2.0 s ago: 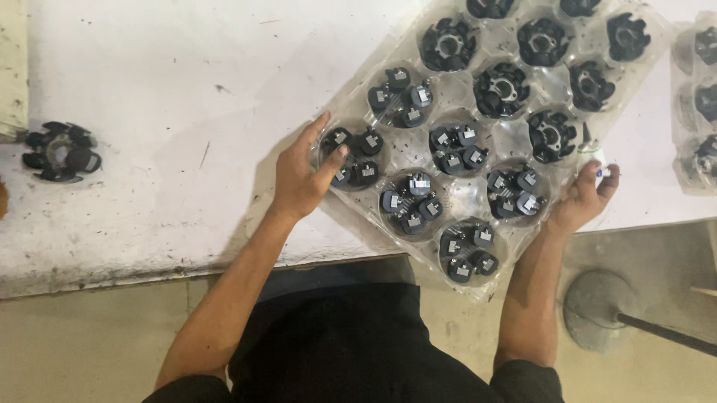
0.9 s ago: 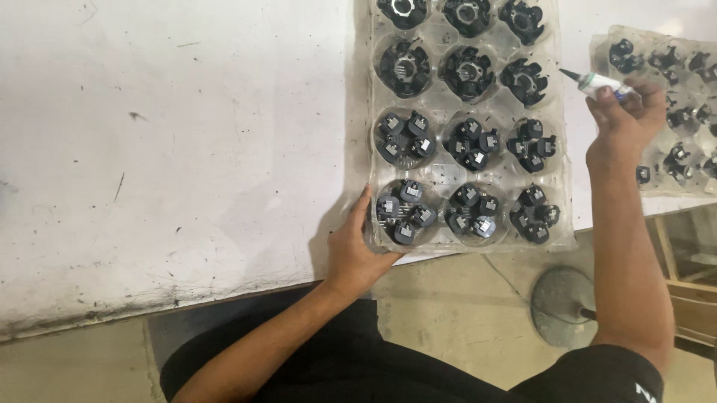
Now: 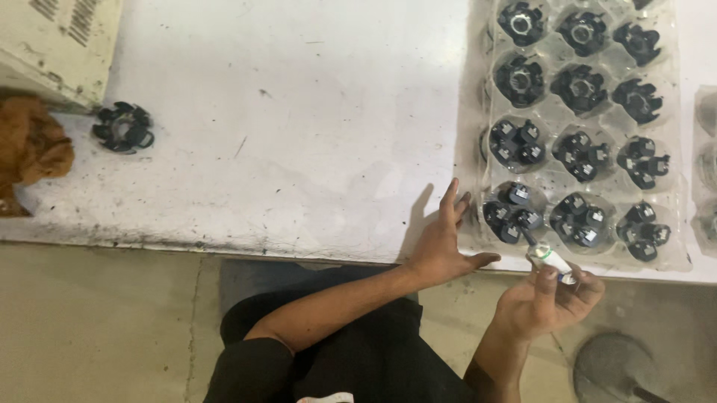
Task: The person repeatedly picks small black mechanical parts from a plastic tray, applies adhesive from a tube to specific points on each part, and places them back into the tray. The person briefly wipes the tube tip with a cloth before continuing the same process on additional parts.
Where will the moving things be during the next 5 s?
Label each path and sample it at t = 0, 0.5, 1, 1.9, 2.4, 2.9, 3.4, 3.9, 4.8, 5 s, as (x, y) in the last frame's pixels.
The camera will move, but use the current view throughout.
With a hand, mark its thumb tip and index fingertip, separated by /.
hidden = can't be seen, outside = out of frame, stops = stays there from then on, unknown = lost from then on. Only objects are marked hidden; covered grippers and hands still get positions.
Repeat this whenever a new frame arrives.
adhesive tube: (549, 259) (473, 239) (420, 215) (410, 216) (404, 217) (399, 216) (399, 212) (517, 156) outside outside
black notched ring assembly: (122, 128) (122, 128) (140, 120) (140, 74) (139, 77) (139, 77) (139, 77) hidden hidden hidden
left hand: (496, 261)/(450, 181) (191, 161)/(99, 129) (162, 138)/(81, 112) (159, 90)/(93, 74) (154, 155)/(117, 136) (199, 178)/(175, 165) (242, 141)/(225, 133) (338, 97)/(316, 76) (475, 106)/(468, 75) (603, 125)/(604, 96)
right hand: (552, 271)/(580, 277) (476, 250)/(497, 252) (423, 225)/(443, 224) (412, 228)/(430, 226) (407, 228)/(423, 227) (403, 227)/(418, 227) (399, 224)/(416, 220) (514, 175)/(544, 168) outside outside

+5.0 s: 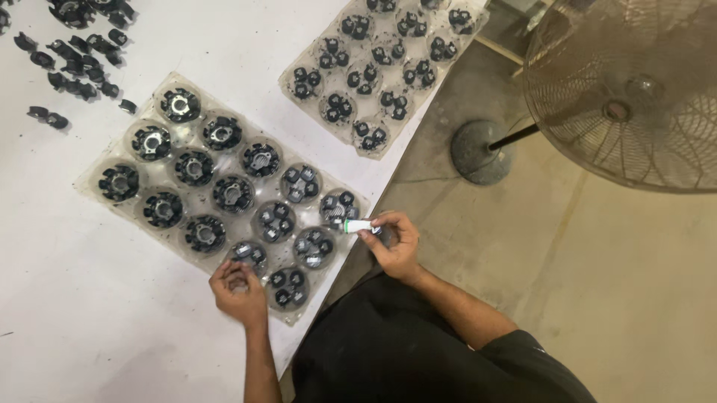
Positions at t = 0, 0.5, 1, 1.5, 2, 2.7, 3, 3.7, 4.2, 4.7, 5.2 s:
adhesive tube: (357, 226) (464, 106) (463, 61) (461, 48) (447, 66) (499, 37) (508, 24) outside outside stops
stained clear tray of small black parts: (388, 52) (388, 52) (388, 52) (386, 54) (368, 66) stops
small black mechanical part: hidden hidden hidden hidden (452, 16) (449, 20) (449, 20) outside outside outside outside
left hand: (245, 262)/(226, 258) (343, 155)/(324, 142) (331, 105)/(306, 98) (332, 102)/(316, 102) (320, 124)/(303, 122) (456, 23)/(441, 16) (458, 22)/(441, 13) outside outside outside outside
right hand: (365, 234)/(377, 224) (469, 104)/(474, 96) (466, 46)/(457, 42) (464, 40)/(456, 27) (452, 53)/(438, 41) (506, 35)/(506, 30) (515, 24)/(518, 18) outside outside outside outside

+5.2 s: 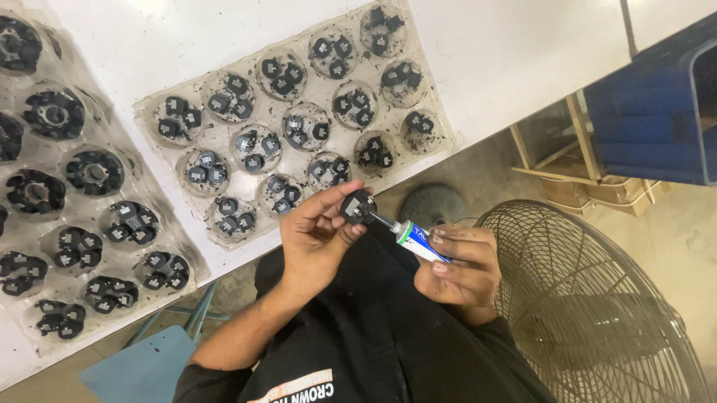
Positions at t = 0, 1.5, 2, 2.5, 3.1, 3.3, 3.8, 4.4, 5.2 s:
adhesive tube: (417, 241) (514, 206) (523, 214) (533, 215) (484, 205) (447, 212) (417, 239) (413, 249) (420, 234)
small black mechanical part: (357, 206) (379, 140) (418, 146) stops
small black mechanical part: (413, 119) (413, 119) (413, 119) (414, 124) (380, 141) (368, 178) (359, 209) (355, 214) (366, 212)
left hand: (363, 222)/(355, 182) (382, 153)/(375, 127) (412, 139)/(420, 143) (403, 126)/(420, 117) (388, 156)/(387, 123) (375, 188)/(366, 160) (356, 220)/(359, 186) (355, 228)/(357, 189) (366, 226)/(369, 191)
right hand: (419, 246)/(437, 261) (517, 211)/(544, 225) (523, 219)/(548, 233) (531, 218)/(557, 233) (482, 210)/(513, 215) (446, 221)/(476, 222) (428, 240)/(446, 254) (420, 258)/(435, 268) (427, 238)/(447, 254)

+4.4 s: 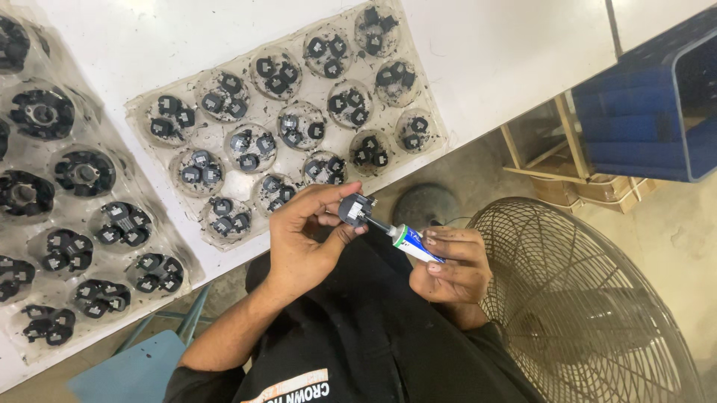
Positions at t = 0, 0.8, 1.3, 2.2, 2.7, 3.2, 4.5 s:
adhesive tube: (413, 244) (420, 229) (422, 232) (476, 215) (503, 212) (513, 216) (457, 207)
small black mechanical part: (355, 209) (365, 208) (374, 213) (362, 128) (407, 125) hidden hidden
small black mechanical part: (419, 124) (419, 124) (419, 124) (419, 124) (419, 124) (422, 125) (345, 149)
left hand: (355, 223)/(357, 184) (366, 222)/(368, 187) (367, 229)/(374, 197) (369, 138)/(361, 113) (404, 134)/(401, 125) (426, 130)/(421, 118) (357, 161)/(363, 136)
right hand: (421, 253)/(436, 262) (427, 233)/(447, 247) (430, 237)/(446, 249) (477, 215)/(498, 230) (502, 217)/(525, 229) (510, 219)/(531, 231) (454, 219)/(481, 213)

